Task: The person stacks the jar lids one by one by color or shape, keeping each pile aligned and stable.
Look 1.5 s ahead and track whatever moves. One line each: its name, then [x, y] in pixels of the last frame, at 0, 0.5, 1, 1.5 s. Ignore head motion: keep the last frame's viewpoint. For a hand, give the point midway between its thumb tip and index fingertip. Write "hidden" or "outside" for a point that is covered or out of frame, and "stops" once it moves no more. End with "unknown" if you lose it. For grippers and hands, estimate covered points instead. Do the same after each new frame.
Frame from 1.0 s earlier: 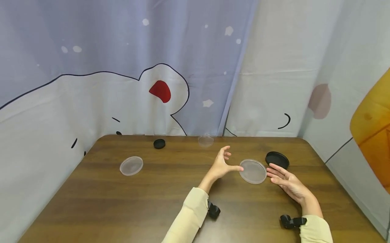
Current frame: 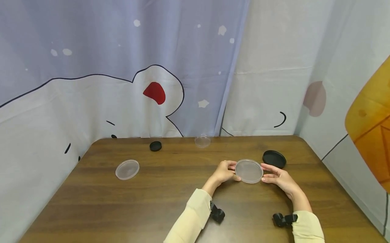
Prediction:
large translucent plastic lid: [249, 171] [248, 169] [245, 168] [231, 160]
left hand: [236, 171] [235, 168] [232, 168] [218, 161]
right hand: [258, 170] [257, 168] [254, 166] [242, 159]

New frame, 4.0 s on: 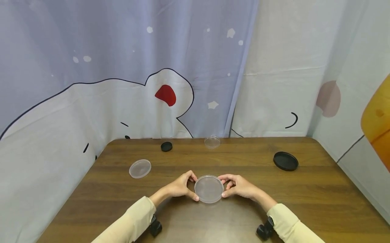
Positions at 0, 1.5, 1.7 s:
left hand: [196, 189] [192, 178] [185, 170]
right hand: [217, 185] [218, 165] [210, 155]

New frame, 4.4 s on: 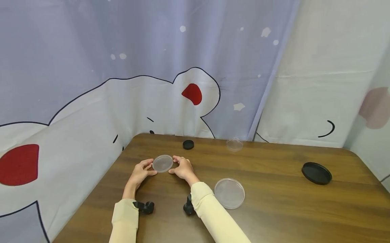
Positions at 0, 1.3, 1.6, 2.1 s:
medium translucent plastic lid: [163, 163] [164, 157] [167, 147] [183, 138]
left hand: [154, 165] [157, 157] [158, 148] [174, 141]
right hand: [169, 163] [171, 157] [174, 148] [191, 138]

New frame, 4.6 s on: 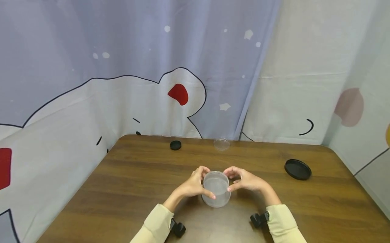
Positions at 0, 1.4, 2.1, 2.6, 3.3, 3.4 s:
left hand: [210, 183] [210, 191] [210, 189] [206, 178] [213, 145] [212, 144]
right hand: [223, 181] [222, 187] [223, 186] [226, 174] [230, 142] [229, 143]

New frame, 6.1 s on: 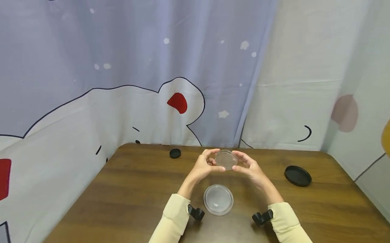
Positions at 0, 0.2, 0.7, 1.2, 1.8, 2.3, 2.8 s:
small clear plastic lid: [225, 160] [225, 162] [224, 166] [221, 179] [218, 193] [218, 196] [219, 198]
left hand: [221, 158] [220, 161] [218, 165] [212, 177] [210, 189] [209, 192] [210, 195]
right hand: [231, 159] [229, 161] [228, 164] [223, 175] [219, 188] [220, 192] [220, 194]

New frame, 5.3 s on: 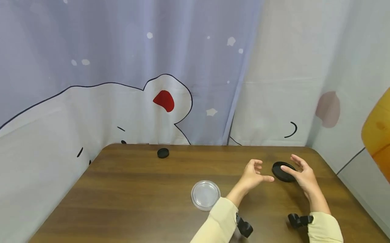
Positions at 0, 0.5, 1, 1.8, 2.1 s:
large black lid: [284, 171] [284, 171] [285, 174] [278, 172] [268, 170]
left hand: [264, 170] [275, 171] [275, 174] [270, 174] [259, 171]
right hand: [282, 160] [289, 168] [286, 171] [278, 169] [268, 166]

